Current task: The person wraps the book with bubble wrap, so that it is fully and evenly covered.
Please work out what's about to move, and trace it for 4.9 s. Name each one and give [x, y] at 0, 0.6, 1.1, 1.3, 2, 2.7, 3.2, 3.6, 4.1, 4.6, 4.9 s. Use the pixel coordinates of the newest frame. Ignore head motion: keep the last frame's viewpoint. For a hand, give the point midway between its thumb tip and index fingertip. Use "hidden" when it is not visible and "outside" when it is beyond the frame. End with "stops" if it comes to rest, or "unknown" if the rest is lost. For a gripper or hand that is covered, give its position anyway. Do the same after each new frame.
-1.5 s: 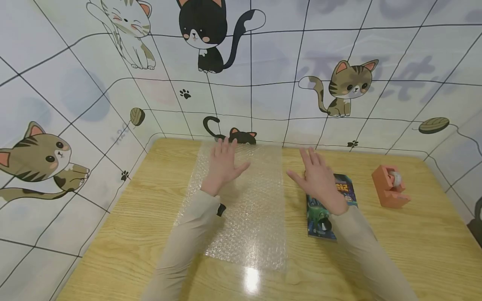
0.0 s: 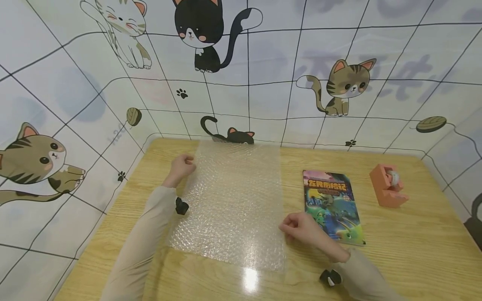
left hand: [196, 163] [193, 172] [190, 187] [189, 192] [189, 200] [181, 189] [174, 174] [189, 169] [214, 161] [247, 159] [270, 160]
right hand: [284, 229] [294, 219] [301, 203] [302, 195] [299, 180] [308, 175] [323, 180] [329, 182] [338, 188] [349, 196] [357, 202]

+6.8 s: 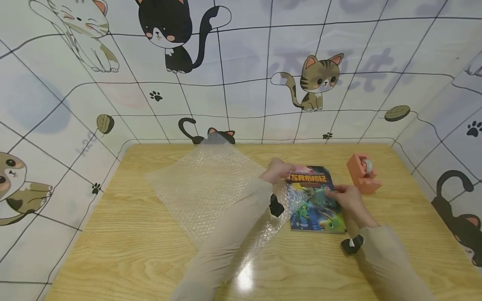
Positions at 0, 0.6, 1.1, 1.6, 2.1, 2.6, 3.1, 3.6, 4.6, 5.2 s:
colorful paperback book: [314, 198] [315, 196] [316, 195] [320, 194] [332, 184] [338, 178] [322, 176] [295, 175] [230, 185] [219, 192]
left hand: [297, 169] [295, 168] [296, 164] [297, 165] [308, 155] [311, 146] [296, 142] [270, 140] [210, 157] [202, 167]
right hand: [333, 192] [335, 192] [337, 192] [345, 186] [360, 176] [364, 168] [352, 166] [324, 163] [255, 172] [243, 180]

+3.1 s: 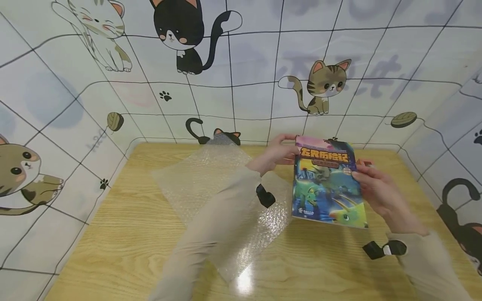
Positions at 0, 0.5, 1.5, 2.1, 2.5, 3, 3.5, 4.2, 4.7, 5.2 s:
clear bubble wrap sheet: [218, 189] [218, 189] [218, 189] [218, 189] [218, 189] [218, 189] [223, 233] [241, 234] [252, 234] [257, 234]
colorful paperback book: [327, 179] [301, 177] [236, 185] [225, 191] [223, 194] [223, 196] [226, 196] [243, 196] [252, 196] [254, 196]
left hand: [302, 145] [276, 142] [216, 157] [207, 167] [207, 169] [207, 174] [210, 177] [226, 177] [234, 177] [238, 177]
right hand: [357, 170] [330, 166] [260, 173] [248, 181] [247, 184] [247, 186] [250, 186] [267, 187] [275, 187] [278, 187]

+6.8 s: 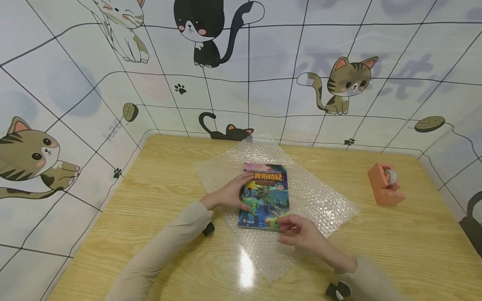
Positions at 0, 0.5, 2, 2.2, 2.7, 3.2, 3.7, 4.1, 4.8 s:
clear bubble wrap sheet: [267, 234] [267, 234] [270, 200] [270, 201] [269, 199] [269, 198] [268, 196] stops
right hand: [281, 231] [271, 264] [274, 203] [273, 201] [271, 201] [272, 199] [282, 164] [282, 150] [279, 145]

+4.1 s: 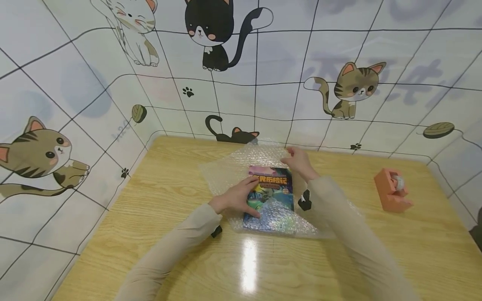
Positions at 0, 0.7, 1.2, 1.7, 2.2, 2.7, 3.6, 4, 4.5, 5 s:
right hand: [287, 153] [285, 148] [281, 156] [282, 170] [282, 182] [282, 184] [282, 185] [288, 184] [327, 192] [352, 205]

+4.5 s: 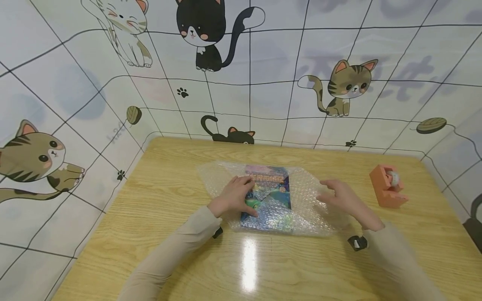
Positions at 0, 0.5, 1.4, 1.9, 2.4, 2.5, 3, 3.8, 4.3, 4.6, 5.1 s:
clear bubble wrap sheet: [270, 199] [270, 199] [270, 199] [264, 198] [259, 198] stops
left hand: [260, 199] [260, 199] [260, 199] [260, 199] [260, 199] [260, 199] [261, 196] [261, 202] [260, 202] [260, 201] [224, 174]
right hand: [322, 189] [347, 202] [345, 191] [306, 179] [272, 184] [268, 185] [262, 191] [259, 201] [275, 200] stops

